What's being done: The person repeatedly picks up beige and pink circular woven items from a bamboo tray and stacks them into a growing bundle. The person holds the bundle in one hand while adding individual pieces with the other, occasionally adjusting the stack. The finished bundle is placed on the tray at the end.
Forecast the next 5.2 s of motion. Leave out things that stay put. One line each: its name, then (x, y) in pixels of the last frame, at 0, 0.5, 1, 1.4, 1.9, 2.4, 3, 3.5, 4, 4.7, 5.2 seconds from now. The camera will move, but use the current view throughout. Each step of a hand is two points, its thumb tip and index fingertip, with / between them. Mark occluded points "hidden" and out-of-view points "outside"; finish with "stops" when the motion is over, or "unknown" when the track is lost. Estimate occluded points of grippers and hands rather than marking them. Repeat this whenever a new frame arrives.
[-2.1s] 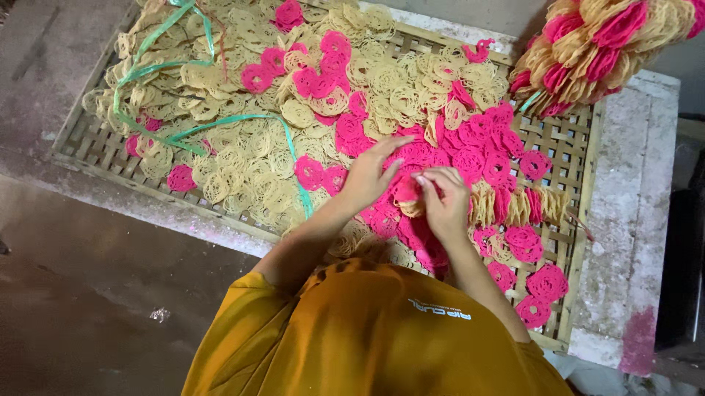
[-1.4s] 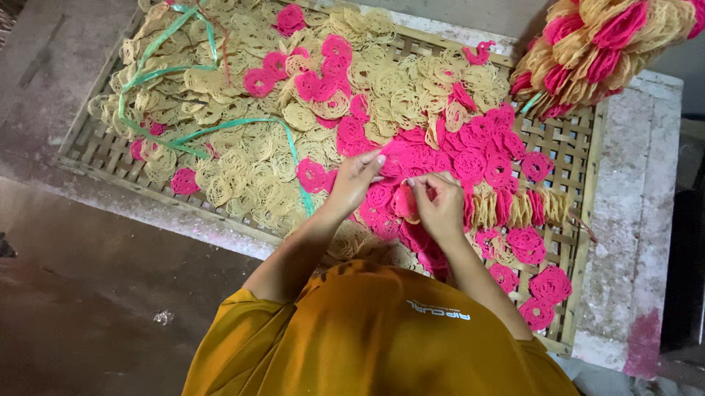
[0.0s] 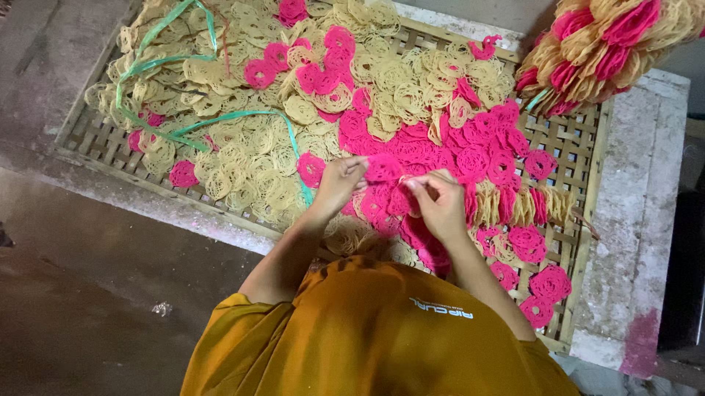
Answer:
strung bundle of beige and pink woven discs: (490, 205) (485, 205) (445, 210) (467, 207) (438, 156) (386, 180) (390, 184) (385, 186) (381, 184) (389, 183) (387, 176)
pink woven disc: (381, 168) (396, 171) hidden hidden hidden hidden hidden hidden hidden hidden hidden
left hand: (368, 166)/(374, 161) (384, 174)/(390, 162) (364, 185)/(369, 177) (365, 168)/(365, 160) (278, 91)/(279, 86) (253, 127)/(254, 124) (290, 155)/(298, 154) (275, 138)/(278, 139) (278, 135)/(288, 130) (384, 166)/(391, 165) (380, 161)/(389, 158)
right hand: (410, 183)/(409, 182) (403, 180)/(403, 179) (543, 202)/(543, 193) (578, 221)/(576, 224) (603, 175)/(588, 179) (514, 183)/(511, 180) (515, 191)/(513, 189) (521, 199)/(515, 200) (507, 191)/(503, 191) (400, 152)/(399, 144) (402, 151)/(395, 148)

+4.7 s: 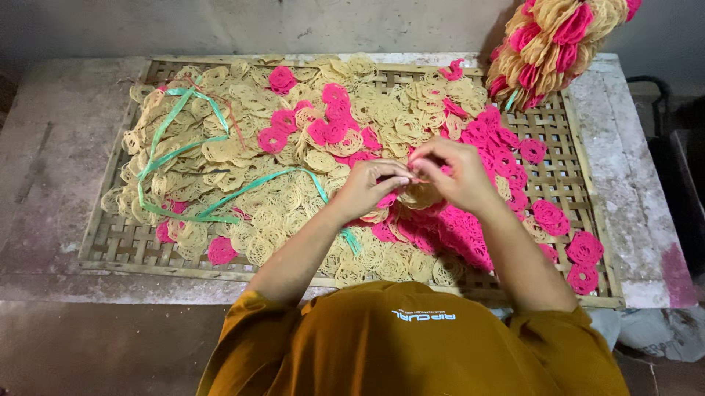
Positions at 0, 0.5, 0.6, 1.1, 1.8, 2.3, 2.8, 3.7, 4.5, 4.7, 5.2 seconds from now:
strung bundle of beige and pink woven discs: (416, 195) (411, 190) (410, 194) (390, 202) (393, 196) (398, 211) (406, 210) (404, 221) (405, 220) (407, 219) (399, 218)
left hand: (406, 182)/(411, 179) (402, 178)/(409, 173) (403, 188)/(410, 184) (398, 172)/(404, 170) (373, 166)/(377, 155) (359, 182)/(363, 174) (370, 172)/(379, 168) (424, 173)/(430, 174) (419, 175)/(426, 169) (407, 180)/(412, 175) (401, 179)/(405, 172)
right hand: (420, 164)/(417, 159) (417, 165)/(410, 164) (406, 167)/(405, 167) (403, 185)/(403, 178) (420, 221)/(417, 221) (448, 226)/(448, 223) (463, 203)/(459, 204) (435, 170)/(444, 158) (432, 164)/(430, 170) (420, 167)/(417, 171) (407, 193)/(412, 183)

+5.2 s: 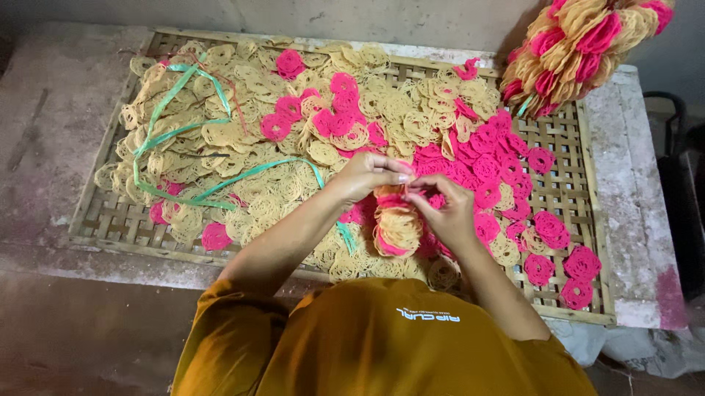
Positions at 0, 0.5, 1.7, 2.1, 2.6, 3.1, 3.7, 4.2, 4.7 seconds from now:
strung bundle of beige and pink woven discs: (398, 219) (401, 214) (395, 208) (383, 202) (421, 182) (616, 76) outside outside outside
left hand: (404, 180)/(408, 173) (392, 182)/(395, 175) (364, 184)/(395, 188) (323, 166)/(372, 171) (400, 133)/(425, 146) (303, 173)/(328, 164) (274, 195)/(293, 190) (387, 165)/(392, 158) outside
right hand: (408, 195)/(414, 185) (421, 190)/(421, 195) (408, 220)/(412, 212) (417, 206)/(434, 170) (460, 185)/(425, 176) (693, 82)/(649, 45) outside (597, 57)/(647, 30) outside

